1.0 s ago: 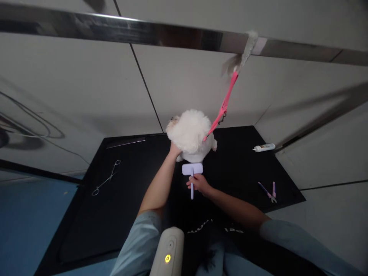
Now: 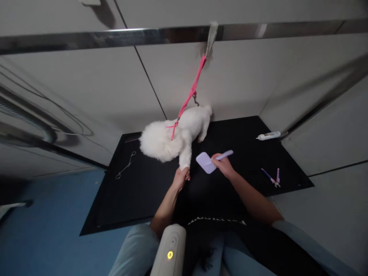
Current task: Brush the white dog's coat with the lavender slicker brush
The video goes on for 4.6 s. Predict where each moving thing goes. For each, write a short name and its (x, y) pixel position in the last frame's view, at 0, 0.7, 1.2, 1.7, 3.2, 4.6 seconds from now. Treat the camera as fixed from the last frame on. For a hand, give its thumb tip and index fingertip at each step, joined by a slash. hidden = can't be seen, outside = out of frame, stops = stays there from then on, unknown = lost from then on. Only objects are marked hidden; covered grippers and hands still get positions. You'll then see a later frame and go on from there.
lavender slicker brush: (209, 161) (176, 187) (168, 218) (163, 189) (165, 228) (205, 201)
fluffy white dog: (175, 136) (141, 171) (132, 179) (135, 175) (132, 174) hidden
left hand: (191, 167)/(187, 170) (169, 222)/(164, 230) (161, 236)/(158, 245) (173, 227)/(169, 232) (172, 240)/(168, 245) unknown
right hand: (209, 159)/(210, 160) (178, 180)/(181, 176) (163, 201)/(168, 194) (153, 196)/(156, 191) (162, 212)/(163, 205) (205, 191)/(208, 194)

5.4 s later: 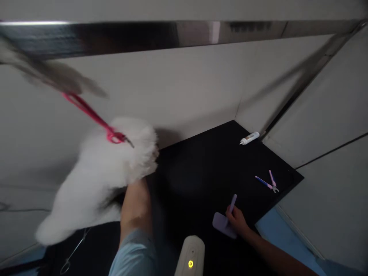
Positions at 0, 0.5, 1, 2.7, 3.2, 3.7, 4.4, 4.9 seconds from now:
lavender slicker brush: (227, 222) (227, 217) (223, 250) outside outside outside outside outside
fluffy white dog: hidden hidden (152, 187) (194, 220) (147, 248) outside (132, 270) outside
right hand: (226, 210)/(227, 213) (225, 208)/(226, 209) (230, 244)/(228, 233) outside outside outside/(235, 263) outside outside

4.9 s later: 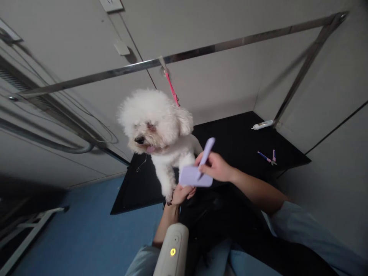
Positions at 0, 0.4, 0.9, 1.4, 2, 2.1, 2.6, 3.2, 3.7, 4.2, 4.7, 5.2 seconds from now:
lavender slicker brush: (198, 172) (200, 162) (200, 174) (202, 177) (208, 159) (209, 160) (206, 151) (187, 190) (186, 181) (193, 159) (196, 172) (204, 186)
fluffy white dog: (164, 138) (163, 137) (166, 134) (171, 133) (168, 135) (169, 137) (164, 142) (161, 144) (159, 145) (160, 148) (163, 168) (154, 165)
left hand: (194, 184)/(189, 192) (196, 189)/(196, 186) (200, 182)/(199, 178) (203, 183)/(201, 172) (200, 188)/(197, 185) (200, 190)/(195, 189) (190, 203)/(191, 205) (179, 209)/(177, 218) (177, 211)/(181, 218) (179, 210)/(191, 203) (198, 213)/(200, 216) (201, 219)/(203, 223)
right hand: (198, 157)/(200, 154) (199, 158)/(199, 155) (198, 165)/(198, 161) (201, 165)/(202, 160) (206, 163)/(206, 159) (204, 166)/(204, 160) (198, 165)/(200, 159) (187, 179)/(187, 172) (187, 181)/(187, 175) (188, 170)/(189, 166) (191, 181)/(192, 177) (202, 194)/(202, 189)

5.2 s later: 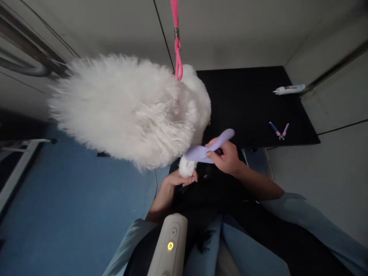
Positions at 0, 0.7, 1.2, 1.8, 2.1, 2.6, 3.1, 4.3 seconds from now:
lavender slicker brush: (206, 151) (201, 163) (201, 158) (214, 144) (218, 137) (193, 144) (190, 163) (192, 158)
fluffy white dog: (141, 111) (158, 120) (178, 109) (195, 112) (190, 111) (168, 105) (168, 108) (162, 110)
left hand: (194, 180)/(195, 182) (196, 170)/(198, 170) (198, 167)/(194, 168) (197, 172)/(195, 172) (185, 171)/(184, 173) (162, 172)/(167, 178) (168, 181)/(170, 187) (182, 182)/(178, 188)
right hand: (202, 159)/(203, 153) (205, 153)/(207, 147) (206, 146)/(209, 142) (209, 145)/(213, 142) (216, 138)/(217, 135) (203, 140)/(206, 135) (197, 153)/(199, 147) (195, 154)/(197, 149)

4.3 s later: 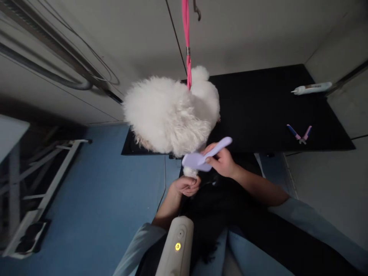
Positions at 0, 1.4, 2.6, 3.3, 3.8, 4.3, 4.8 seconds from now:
lavender slicker brush: (201, 159) (209, 148) (217, 146) (202, 156) (198, 169) (202, 173) (214, 166)
fluffy white dog: (174, 113) (177, 123) (169, 109) (169, 117) (168, 121) (173, 124) (178, 123)
left hand: (191, 182)/(188, 187) (195, 189)/(191, 192) (183, 174)/(188, 187) unknown
right hand: (204, 154)/(206, 150) (208, 150)/(209, 145) (218, 153)/(219, 149) (208, 158)/(207, 153) (204, 159)/(203, 155) (210, 166)/(209, 161) (216, 161)/(216, 157)

